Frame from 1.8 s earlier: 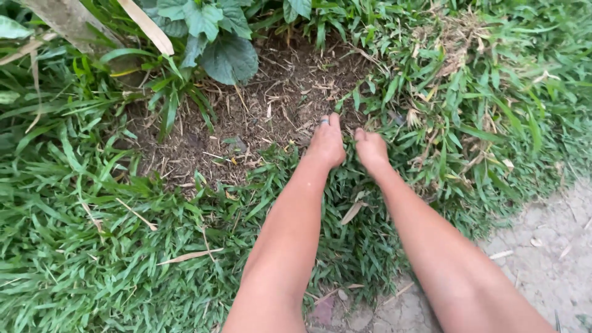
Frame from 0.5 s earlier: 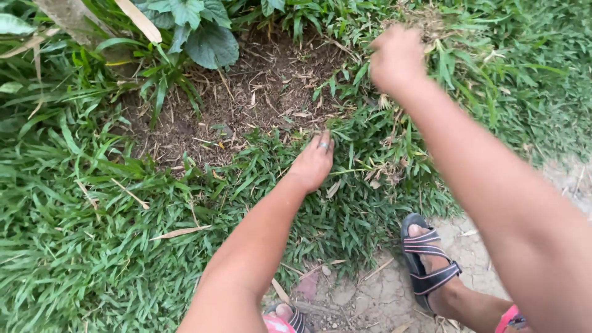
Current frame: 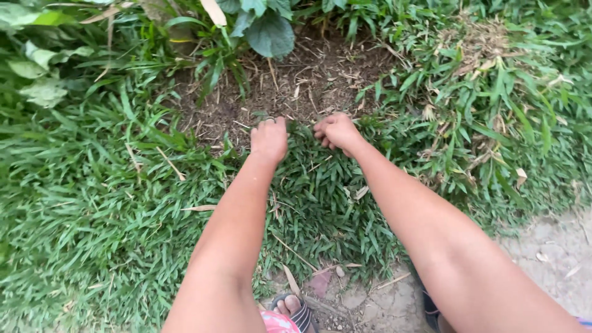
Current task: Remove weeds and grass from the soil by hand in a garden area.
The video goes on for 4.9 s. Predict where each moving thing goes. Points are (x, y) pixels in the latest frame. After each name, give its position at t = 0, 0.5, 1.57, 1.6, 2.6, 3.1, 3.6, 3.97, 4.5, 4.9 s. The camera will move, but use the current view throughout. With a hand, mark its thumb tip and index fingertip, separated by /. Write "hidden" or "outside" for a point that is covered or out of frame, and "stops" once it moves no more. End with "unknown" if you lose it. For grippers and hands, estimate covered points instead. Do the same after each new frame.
small tuft of weeds with pale roots: hidden hidden (268, 111) (270, 115) (275, 129) (276, 127) (277, 130) (305, 96) hidden hidden
left hand: (287, 133)/(281, 121) (299, 142)/(295, 142) (262, 145)/(255, 144) (262, 146)/(255, 145) (259, 148)/(254, 143) (242, 150)/(232, 147) (251, 162)/(251, 165) (293, 134)/(286, 132) (490, 21)/(484, 18) (256, 106)/(254, 104)
right hand: (321, 127)/(314, 129) (280, 127)/(299, 117) (273, 121)/(270, 119) (274, 125)/(272, 122) (280, 136)/(280, 132) (278, 138)/(280, 134) (280, 139)/(278, 135) (309, 113)/(310, 111) (509, 11)/outside (355, 60)/(346, 58)

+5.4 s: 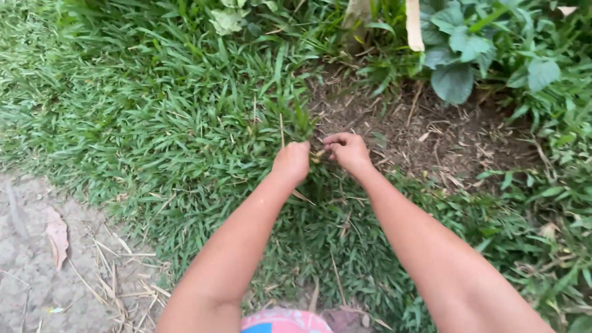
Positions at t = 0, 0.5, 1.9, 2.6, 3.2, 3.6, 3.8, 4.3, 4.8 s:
handful of grass with tangled roots: hidden hidden (371, 127) (324, 120) (298, 125) (302, 91) (307, 93) (308, 141) (370, 138)
left hand: (301, 155)/(302, 153) (305, 136)/(308, 130) (296, 152)/(298, 148) (297, 114)/(301, 113) (278, 115)/(271, 81) (280, 123)/(277, 100) (282, 123)/(283, 114) (281, 128)/(282, 114) (301, 157)/(314, 137)
right hand: (332, 149)/(326, 144) (330, 141)/(325, 136) (356, 130)/(366, 132) (328, 134)/(336, 131) (304, 127)/(293, 118) (298, 116)/(302, 113) (302, 123)/(305, 126) (319, 152)/(322, 149) (354, 145)/(360, 146)

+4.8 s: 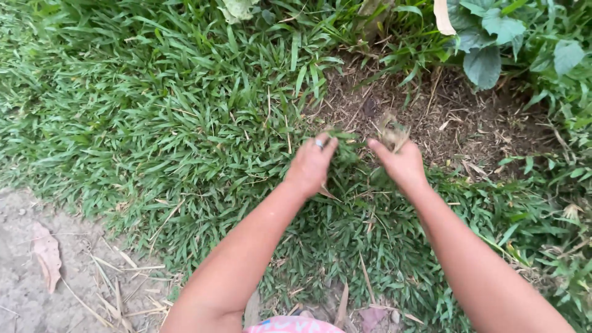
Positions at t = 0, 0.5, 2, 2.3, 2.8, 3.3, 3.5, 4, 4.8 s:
handful of grass with tangled roots: (390, 136) (311, 124) (390, 107) (330, 130) (317, 132) (351, 110) (352, 106) (349, 89) (345, 62)
left hand: (318, 159)/(331, 137) (308, 156)/(311, 158) (317, 149)/(315, 145) (310, 151)/(314, 146) (306, 133)/(310, 126) (328, 119)/(328, 111) (327, 119)/(323, 108) (329, 124)/(324, 121) (330, 127)/(324, 121)
right hand: (375, 145)/(378, 144) (323, 128)/(324, 127) (377, 120)/(382, 122) (328, 135)/(346, 131) (325, 143)/(330, 140) (368, 123)/(366, 114) (370, 110)/(364, 100) (355, 72)/(352, 51) (365, 67)/(359, 47)

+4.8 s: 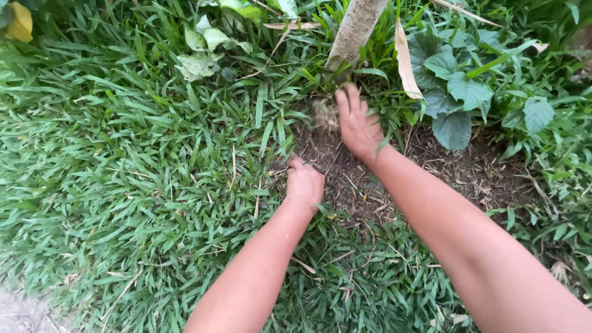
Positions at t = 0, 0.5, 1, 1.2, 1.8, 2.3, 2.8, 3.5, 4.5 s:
handful of grass with tangled roots: (325, 115) (323, 119) (349, 169) (401, 191) outside hidden hidden hidden hidden
long-bladed grass clump with roots: (388, 109) (388, 109) (388, 109) (388, 109) (388, 109) (388, 109) (388, 109) (388, 102) (404, 110)
left hand: (312, 182)/(305, 174) (313, 181)/(305, 172) (315, 178)/(307, 166) (338, 195)/(332, 176) (535, 266)/(540, 247) (375, 225)/(371, 204) (355, 247)/(359, 209) (364, 124)/(356, 118) (393, 132)/(383, 133)
right hand: (346, 119)/(338, 99) (336, 132)/(336, 122) (363, 189)/(365, 189) (408, 208)/(408, 200) outside (471, 198)/(457, 172) (388, 99)/(388, 87) (364, 116)/(365, 120) (375, 110)/(370, 117)

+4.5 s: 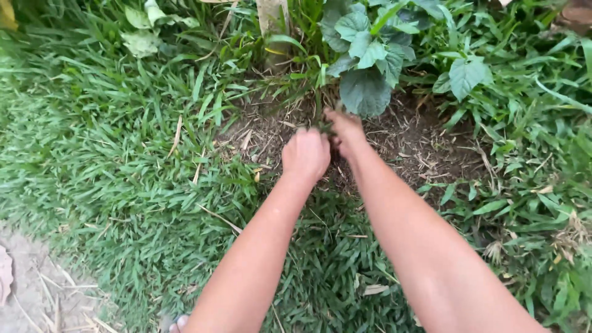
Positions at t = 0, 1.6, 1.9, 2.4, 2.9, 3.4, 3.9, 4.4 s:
long-bladed grass clump with roots: (320, 116) (310, 112) (302, 105) (308, 112) (315, 109) (305, 107) (314, 110) (400, 160)
left hand: (322, 137)/(317, 137) (323, 131)/(321, 137) (322, 125)/(319, 131) (307, 136)/(299, 136) (324, 156)/(292, 117) (320, 133)/(307, 125) (320, 140)/(303, 125) (346, 167)/(331, 139)
right hand: (330, 112)/(327, 118) (330, 100)/(330, 101) (329, 103)/(329, 103) (326, 95)/(318, 101) (329, 97)/(329, 98) (329, 91)/(326, 98) (335, 102)/(333, 103) (409, 147)/(417, 163)

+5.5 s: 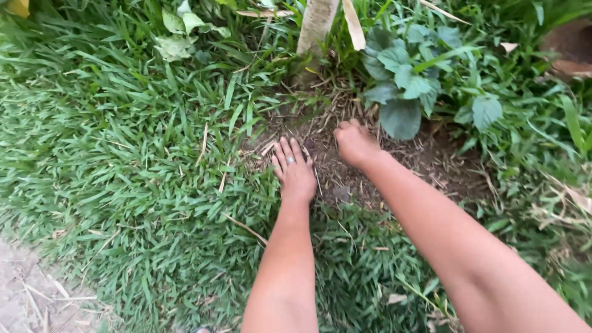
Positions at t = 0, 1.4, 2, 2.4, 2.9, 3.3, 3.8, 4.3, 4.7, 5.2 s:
bunch of green grass blades: hidden (316, 157) (308, 93) (309, 93) (343, 60) (348, 115) (578, 209) (552, 221) stops
left hand: (309, 160)/(290, 140) (305, 158)/(289, 137) (305, 160)/(288, 139) (307, 161)/(290, 140) (308, 160)/(291, 138) (298, 161)/(283, 139) (415, 210)/(412, 186) (293, 196)/(291, 182) (270, 199)/(271, 191) (258, 185)/(260, 179)
right hand: (345, 142)/(342, 138) (320, 135)/(326, 146) (321, 91)/(327, 65) (325, 93)/(315, 83) (337, 68)/(338, 81) (358, 130)/(363, 121) (568, 218)/(576, 211) (370, 183)/(366, 178) (329, 194)/(334, 193) (326, 173)/(332, 173)

